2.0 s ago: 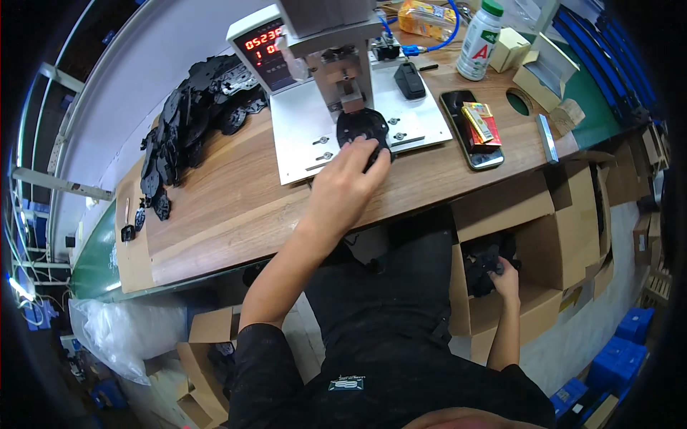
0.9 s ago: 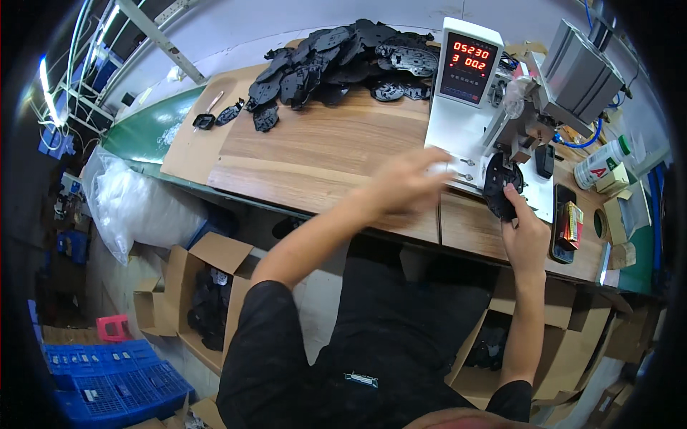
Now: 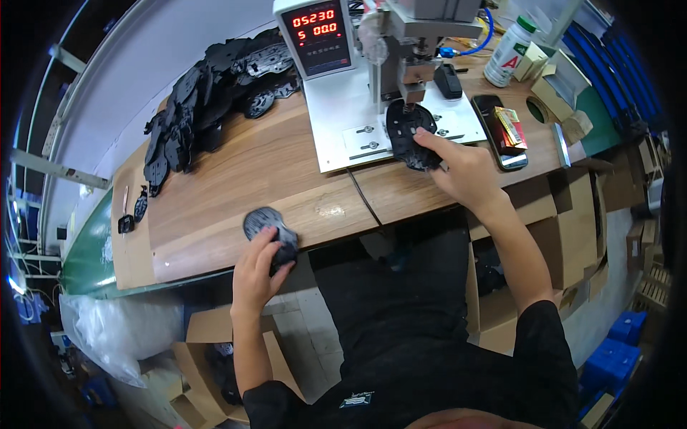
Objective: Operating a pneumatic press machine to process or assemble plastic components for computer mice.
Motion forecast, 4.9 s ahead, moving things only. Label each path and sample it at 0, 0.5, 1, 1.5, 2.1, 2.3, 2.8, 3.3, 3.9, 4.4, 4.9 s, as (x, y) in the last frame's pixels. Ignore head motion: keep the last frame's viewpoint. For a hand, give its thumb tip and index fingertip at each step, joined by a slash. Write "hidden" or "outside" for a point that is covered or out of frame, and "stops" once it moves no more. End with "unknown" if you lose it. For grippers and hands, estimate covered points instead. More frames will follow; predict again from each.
black plastic mouse base plate: (412, 135) (462, 191) (502, 269) hidden hidden hidden hidden hidden hidden hidden hidden
black plastic mouse base plate: (270, 236) (394, 173) (416, 136) (417, 136) (418, 135) (419, 135) (421, 135) (420, 134) (514, 269) hidden hidden
black plastic mouse base plate: hidden hidden hidden hidden (168, 152) (168, 152) (181, 151) (221, 159) (419, 129) (417, 131) (424, 131)
left hand: (284, 261)/(275, 237) (370, 194)/(382, 185) (390, 162)/(410, 146) (396, 161)/(411, 148) (265, 142)/(266, 128) (177, 165)/(171, 135) (185, 170)/(178, 142) (222, 167)/(219, 149) (400, 161)/(410, 158) (403, 165)/(417, 158) (419, 168)/(431, 162)
right hand: (433, 163)/(420, 137) (465, 205)/(471, 186) (510, 276)/(515, 262) (440, 171)/(428, 146) (446, 163)/(431, 137) (445, 162)/(431, 137) (447, 165)/(431, 140) (435, 162)/(426, 141) (512, 270)/(514, 264) (484, 211)/(488, 190) (448, 164)/(432, 129)

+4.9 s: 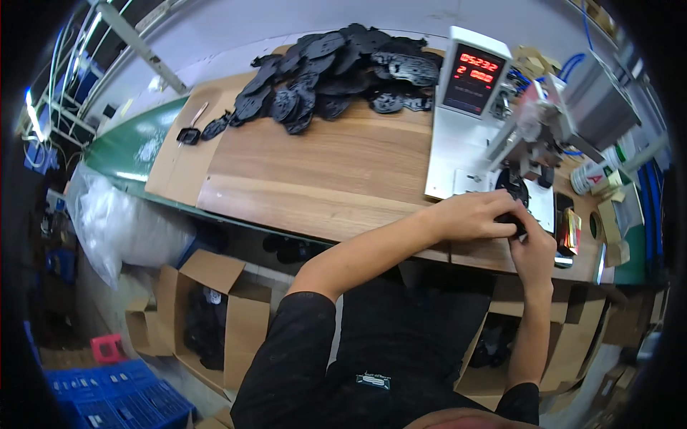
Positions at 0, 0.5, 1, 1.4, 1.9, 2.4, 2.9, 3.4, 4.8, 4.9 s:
black plastic mouse base plate: (513, 201) (507, 199) (508, 201) (506, 200) (516, 310) (506, 332) hidden hidden hidden hidden
black plastic mouse base plate: (286, 105) (282, 110) (295, 176) (315, 211) (496, 234) (514, 201) (512, 203) (509, 202) (549, 242) (547, 278)
black plastic mouse base plate: hidden hidden (294, 123) (294, 123) (294, 123) (294, 123) (294, 123) hidden (475, 243) (497, 227)
left hand: (496, 228)/(509, 228) (304, 127)/(287, 103) (301, 169)/(289, 160) (306, 234)/(315, 201) (457, 241)/(470, 235) (482, 212)/(505, 206) (482, 215)/(505, 207) (314, 117)/(301, 107) (444, 256)/(447, 250) (467, 241)/(469, 236)
right hand: (513, 235)/(517, 201) (513, 228)/(516, 202) (513, 234)/(513, 205) (507, 226)/(510, 205) (514, 321)/(519, 311) (518, 331)/(526, 319) (504, 233)/(513, 198) (507, 229)/(513, 199) (535, 255)/(543, 237) (538, 291)/(546, 278)

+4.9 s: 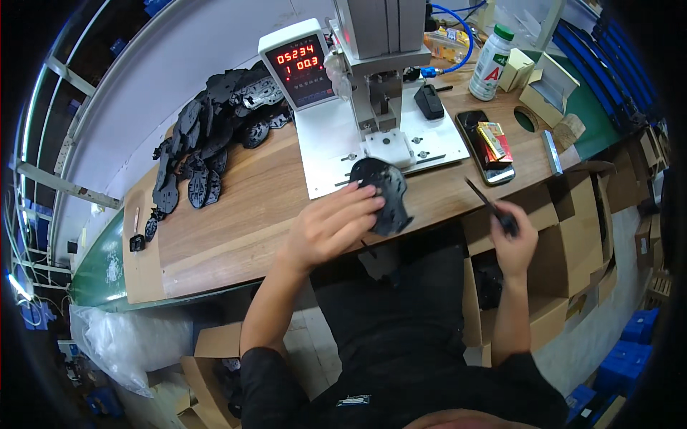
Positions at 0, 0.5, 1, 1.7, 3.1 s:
black plastic mouse base plate: (492, 207) (501, 263) hidden hidden hidden
black plastic mouse base plate: (381, 195) (399, 159) (396, 158) (397, 160) (406, 157)
black plastic mouse base plate: (199, 186) (199, 186) (199, 186) (199, 186) (210, 194)
left hand: (365, 222)/(364, 217) (388, 186)/(387, 181) (388, 187)/(388, 182) (332, 178)/(332, 161) (217, 186)/(193, 180)
right hand: (494, 222)/(496, 205) (513, 263)/(523, 248) (446, 204)/(443, 179) (419, 185)/(402, 160) (428, 181)/(409, 156)

